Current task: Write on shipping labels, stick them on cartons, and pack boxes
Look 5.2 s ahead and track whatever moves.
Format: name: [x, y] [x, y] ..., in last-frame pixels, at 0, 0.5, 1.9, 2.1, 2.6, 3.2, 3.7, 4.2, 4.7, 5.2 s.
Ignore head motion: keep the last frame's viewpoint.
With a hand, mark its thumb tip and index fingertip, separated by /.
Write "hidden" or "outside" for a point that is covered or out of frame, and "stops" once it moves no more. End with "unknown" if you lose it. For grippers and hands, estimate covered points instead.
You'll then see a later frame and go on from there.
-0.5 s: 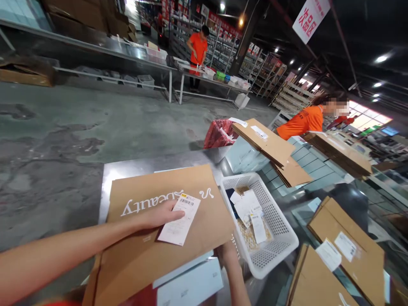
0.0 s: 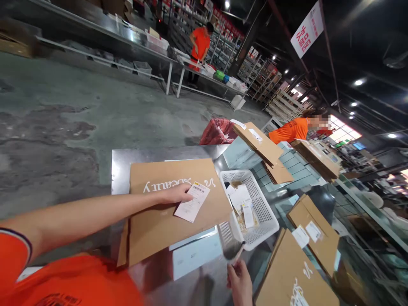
long folded shipping label: [193, 201] [193, 202] [191, 206] [191, 206] [195, 191] [191, 209] stops
black and white marker pen: [238, 255] [256, 277] hidden [271, 226] [257, 231] [234, 238] [224, 221] [220, 219] [222, 220] [225, 222]
white shipping label with yellow stripe: hidden hidden [253, 212] [257, 206] [237, 200] [208, 191] [216, 195] stops
left hand: [191, 200]/[195, 199] [189, 201]/[195, 199] [191, 201]/[194, 199] [191, 201]/[194, 198] [202, 207]/[206, 198] [204, 192]/[204, 194] [212, 193]/[214, 195] stops
right hand: [228, 264]/[232, 271] [241, 254]/[241, 251] [255, 207]/[255, 215] [261, 207]/[261, 216] unknown

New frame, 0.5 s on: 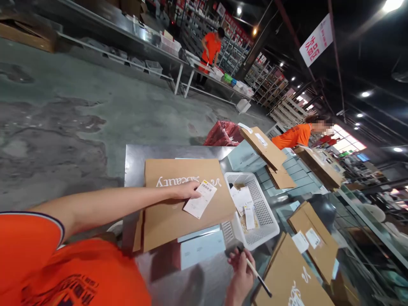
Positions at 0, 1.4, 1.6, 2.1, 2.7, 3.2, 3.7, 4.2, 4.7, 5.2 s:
long folded shipping label: [200, 199] [197, 202] [198, 202] [203, 188] [198, 205] stops
black and white marker pen: [256, 274] hidden [273, 228] [259, 231] [238, 235] [229, 219] [225, 217] [226, 218] [229, 220] [229, 219]
white shipping label with yellow stripe: hidden [255, 214] [260, 208] [242, 200] [215, 189] [222, 194] stops
left hand: [197, 197]/[202, 196] [199, 197]/[201, 196] [198, 197]/[201, 195] [211, 203]/[214, 196] [211, 190]/[211, 191] [218, 192]/[220, 194] stops
right hand: [243, 251]/[243, 249] [258, 209]/[257, 217] [263, 209]/[263, 218] unknown

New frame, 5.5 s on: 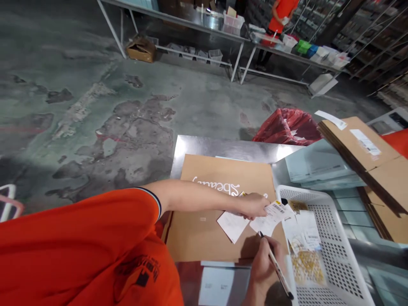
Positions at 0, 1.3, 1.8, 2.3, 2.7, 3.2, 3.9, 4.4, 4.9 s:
long folded shipping label: [233, 225] [233, 225] [239, 218] [229, 233] [221, 245] [235, 259] [216, 232] [209, 203] [186, 211]
black and white marker pen: [277, 266] hidden hidden [261, 240] [237, 252] [233, 298] [230, 272] [237, 251] [228, 239]
white shipping label with yellow stripe: [269, 218] hidden [304, 262] [307, 268] [307, 268] [307, 268] [307, 268] hidden hidden
left hand: [264, 216]/[264, 217] [273, 213]/[272, 211] [246, 210]/[250, 195] [238, 210]/[243, 208] [223, 231]/[231, 223] [232, 242]/[240, 221] [211, 201]/[208, 196] [145, 157]/[143, 157] [175, 220]/[181, 217]

